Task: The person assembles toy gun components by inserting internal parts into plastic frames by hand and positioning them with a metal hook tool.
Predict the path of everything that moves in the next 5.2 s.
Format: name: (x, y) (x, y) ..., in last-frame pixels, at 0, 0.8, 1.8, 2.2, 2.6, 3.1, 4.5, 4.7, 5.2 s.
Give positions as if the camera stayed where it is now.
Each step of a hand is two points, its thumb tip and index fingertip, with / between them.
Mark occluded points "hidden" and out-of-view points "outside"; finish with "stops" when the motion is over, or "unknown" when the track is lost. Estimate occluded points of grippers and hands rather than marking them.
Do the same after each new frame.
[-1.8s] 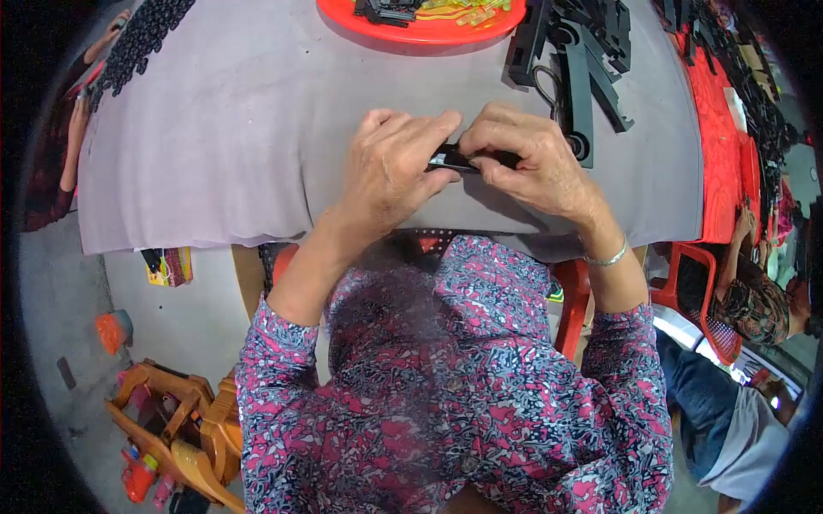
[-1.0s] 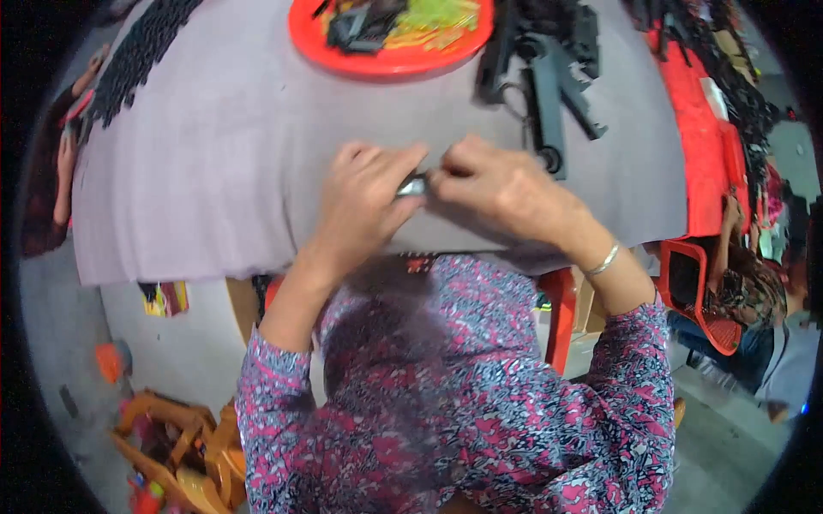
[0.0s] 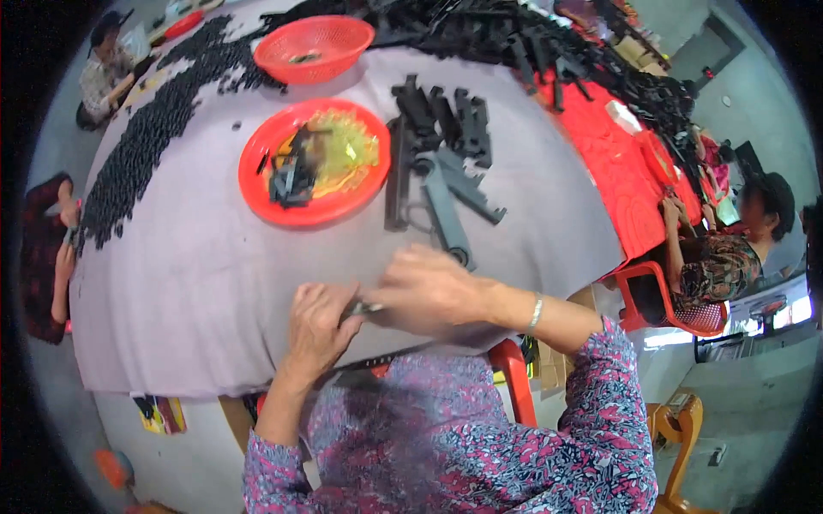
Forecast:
black plastic toy gun frame: (363, 307) (374, 295) (369, 300) (371, 296) (370, 293) (369, 290) hidden (371, 292) (371, 292)
metal hook tool with loop handle: (432, 236) (440, 235) (368, 338) (453, 260) (421, 260) (406, 263) (386, 273) (403, 267) (419, 258)
right hand: (397, 307)/(369, 294) (461, 279)/(476, 276) (366, 374)/(349, 345) (502, 197)/(459, 242) (454, 196)/(436, 248) (426, 190)/(421, 246) (399, 218)/(411, 259) (414, 213)/(423, 253) (439, 204)/(437, 245)

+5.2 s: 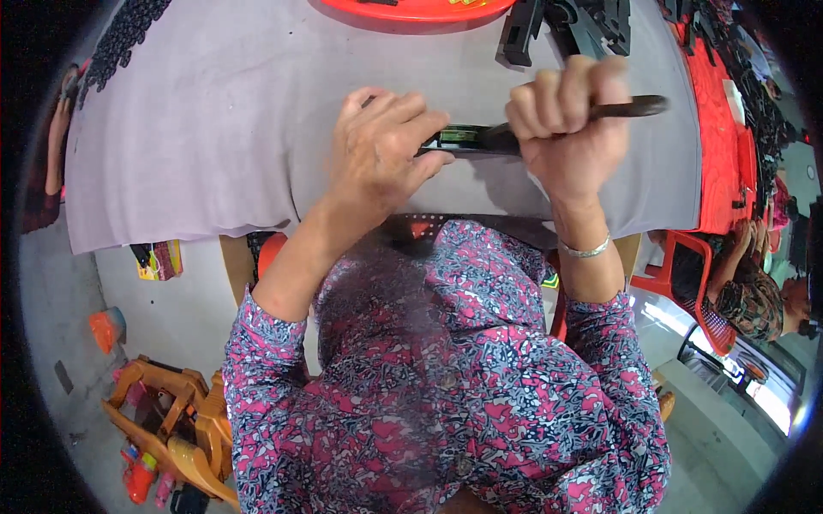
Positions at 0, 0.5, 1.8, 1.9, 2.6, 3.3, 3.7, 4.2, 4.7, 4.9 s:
black plastic toy gun frame: (453, 137) (460, 141) (462, 165) (461, 165) (462, 164) (469, 165) (461, 164) stops
metal hook tool with loop handle: (572, 116) (585, 128) (556, 127) stops
small black plastic strip: hidden hidden hidden hidden hidden outside (451, 27) (450, 115) (453, 125) (464, 141)
black plastic toy gun frame: (570, 39) (570, 39) hidden hidden (624, 83) (611, 96) stops
long black plastic toy gun frame: (519, 28) (519, 28) (529, 7) (529, 7) outside (570, 44) stops
left hand: (442, 160)/(441, 124) (437, 159)/(438, 128) (443, 192)/(438, 138) (442, 191)/(438, 139) (443, 184)/(440, 146) (447, 180)/(446, 147) (447, 183)/(444, 142) (439, 149)/(424, 116) (437, 139)/(431, 137) (441, 149)/(435, 143)
right hand: (622, 66)/(588, 111) (581, 89)/(575, 111) (512, 28)/(511, 20) (511, 31)/(511, 22) (532, 49)/(535, 44) (409, 1)/outside (467, 41)/(474, 36) (468, 128)/(479, 118) (470, 129)/(478, 119) (482, 138)/(488, 135)

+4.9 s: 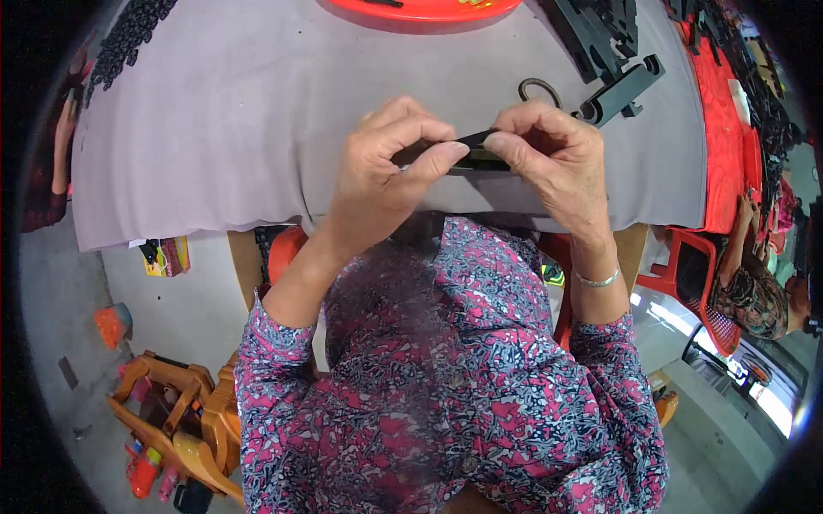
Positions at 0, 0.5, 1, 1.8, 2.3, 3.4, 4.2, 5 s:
small black plastic strip: (475, 139) (518, 157) (490, 166) (498, 164) (506, 164) (498, 163) (484, 165) (476, 172)
left hand: (451, 146)/(446, 141) (468, 181)/(466, 136) (465, 184)/(466, 146) (468, 185)/(468, 142) (469, 193)/(477, 148) (454, 191)/(471, 168) (450, 196)/(470, 171) (450, 200)/(469, 175)
right hand: (492, 136)/(498, 134) (540, 153)/(544, 167) (513, 160)/(516, 175) (521, 159)/(530, 173) (524, 157)/(537, 169) (497, 193)/(520, 152) (493, 193)/(488, 169) (498, 200)/(485, 179)

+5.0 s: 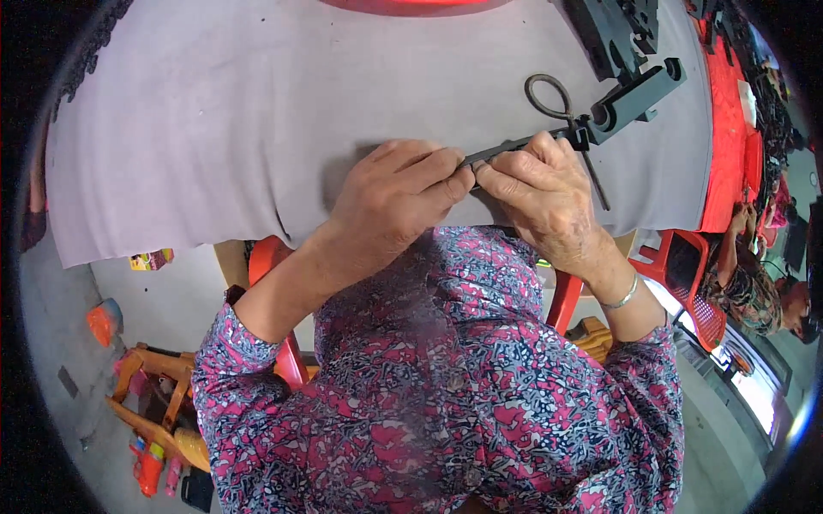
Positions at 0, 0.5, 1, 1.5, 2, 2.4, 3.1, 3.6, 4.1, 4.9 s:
black plastic toy gun frame: (473, 164) (484, 154) (500, 136) (502, 161) (496, 138) (501, 155) (486, 153) stops
metal hook tool with loop handle: (577, 139) (577, 139) (579, 116) (568, 132) (559, 102) (645, 114) (661, 176) (634, 153) (611, 150) (623, 160)
small black plastic strip: (473, 168) (487, 157) hidden hidden hidden hidden hidden hidden hidden hidden
left hand: (444, 196)/(466, 172) (439, 188)/(460, 165) (464, 168)/(486, 146) (479, 186)/(495, 159) (472, 164)/(487, 134) (481, 179)/(494, 153) (466, 176)/(490, 153) stops
right hand: (496, 198)/(483, 177) (528, 182)/(526, 162) (595, 102)/(594, 95) (559, 91)/(565, 83) (560, 74)/(561, 66) (656, 72)/(647, 69) (696, 148)/(661, 156) (693, 107)/(645, 166) (660, 91)/(622, 155) (670, 122)/(629, 176)

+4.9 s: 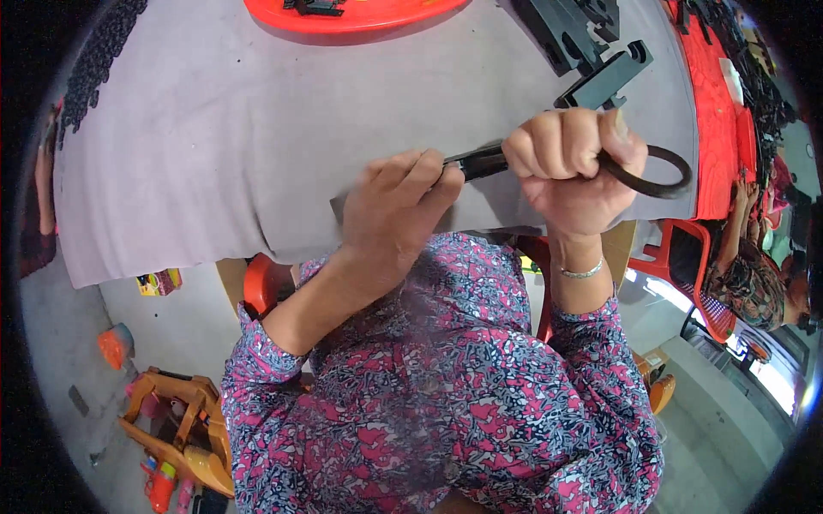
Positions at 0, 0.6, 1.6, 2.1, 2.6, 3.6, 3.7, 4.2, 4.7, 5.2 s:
black plastic toy gun frame: (453, 168) (452, 169) (450, 175) (457, 180) (405, 196) (412, 173) (407, 165) (410, 160) (422, 200) (425, 193)
metal hook tool with loop handle: (572, 158) (565, 151) (561, 144) (571, 126) (558, 143) (540, 155) (537, 168) (452, 256) (617, 204) (590, 173)
left hand: (437, 200)/(456, 171) (437, 199)/(457, 170) (432, 195)/(448, 174) (426, 185)/(448, 157) (388, 199)/(384, 162) (349, 165)/(355, 133) (352, 144)/(357, 108) (411, 175)/(400, 111) (407, 195)/(426, 160) (409, 203)/(425, 187)
right hand: (624, 107)/(591, 174) (608, 94)/(583, 164) (599, 87)/(572, 149) (609, 83)/(581, 133) (614, 100)/(575, 154) (530, 148)/(510, 140) (523, 167)/(503, 157) (439, 254)/(408, 228) (697, 172)/(635, 217) (669, 114)/(614, 180)

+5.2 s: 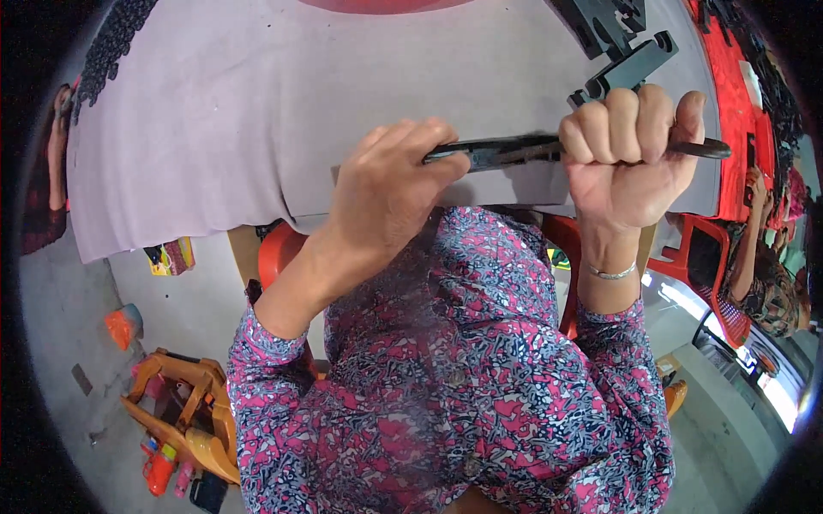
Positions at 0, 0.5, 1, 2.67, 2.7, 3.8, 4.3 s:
black plastic toy gun frame: (460, 155) (457, 156) (447, 160) (183, 87) (182, 88) (175, 95) (175, 95)
metal hook tool with loop handle: (624, 149) (598, 144) (588, 133) (519, 118) stops
black plastic toy gun frame: (626, 72) (626, 72) (626, 72) (626, 72) (626, 71) (441, 117) (430, 157)
left hand: (439, 176)/(456, 159) (435, 180)/(460, 160) (424, 185)/(455, 161) (180, 102)/(177, 82) (180, 102)/(175, 81) (280, 120)/(294, 118) (399, 165)/(405, 125)
right hand: (697, 93)/(649, 155) (662, 79)/(622, 148) (636, 68)/(602, 139) (564, 83)/(596, 84) (584, 77)/(619, 84) (464, 127)/(464, 119) (464, 156)/(458, 136)

